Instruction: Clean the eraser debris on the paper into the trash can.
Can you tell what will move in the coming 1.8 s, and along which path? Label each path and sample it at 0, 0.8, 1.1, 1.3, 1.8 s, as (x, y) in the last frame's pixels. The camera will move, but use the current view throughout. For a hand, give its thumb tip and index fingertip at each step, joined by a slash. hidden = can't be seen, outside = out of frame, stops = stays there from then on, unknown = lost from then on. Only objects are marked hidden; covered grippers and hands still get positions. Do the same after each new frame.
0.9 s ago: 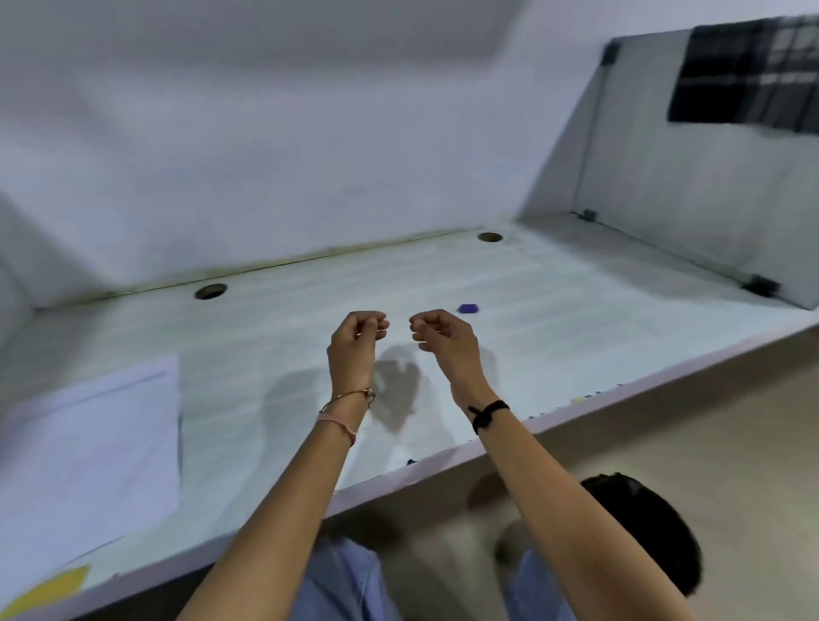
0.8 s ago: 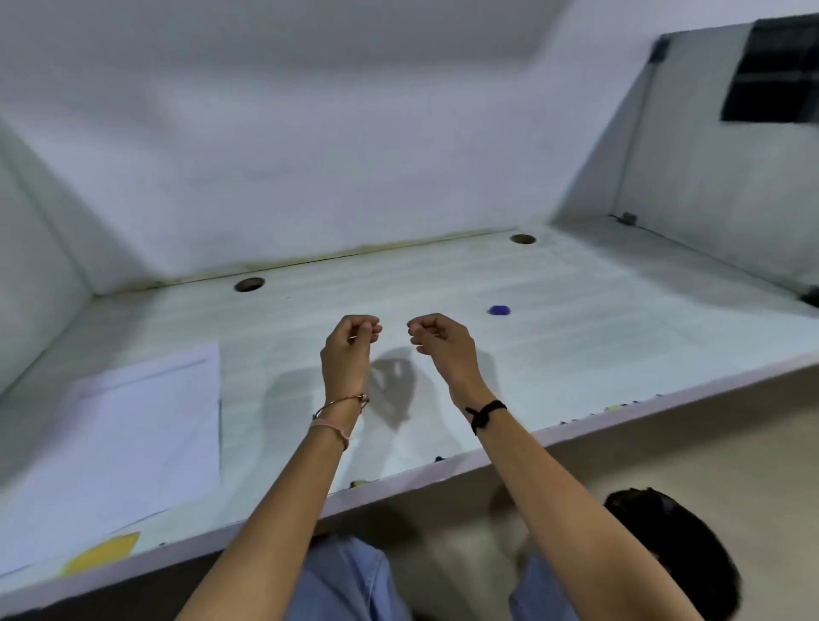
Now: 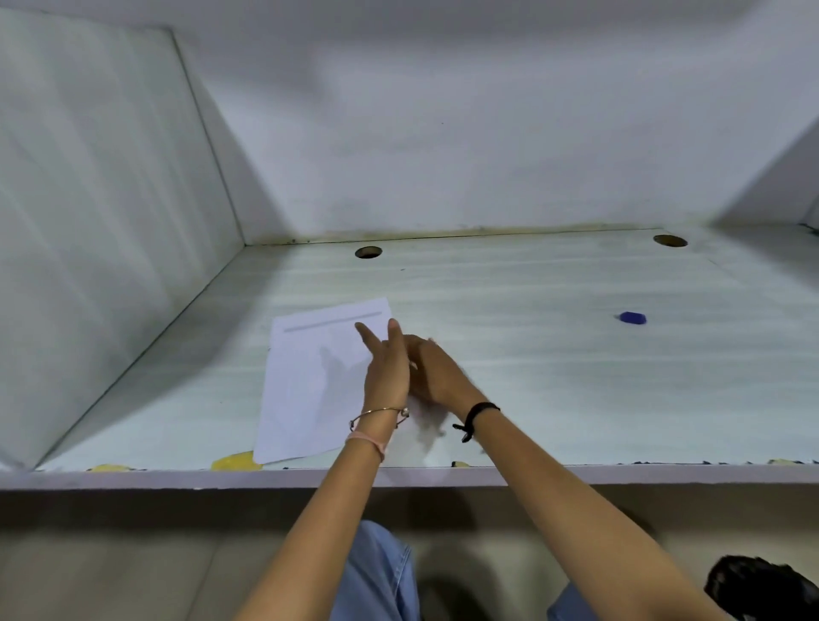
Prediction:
white sheet of paper: (328, 378) (530, 352) stops
small blue eraser: (632, 318) (632, 318) (632, 319) (624, 318) (610, 321)
left hand: (390, 321)/(355, 318) (520, 357)/(493, 328) (523, 355)/(495, 327) (520, 355)/(493, 327) (516, 353)/(493, 326)
right hand: (394, 363)/(387, 354) (593, 358)/(583, 337) (633, 330)/(625, 312) (636, 326)/(616, 315) (615, 329)/(605, 323)

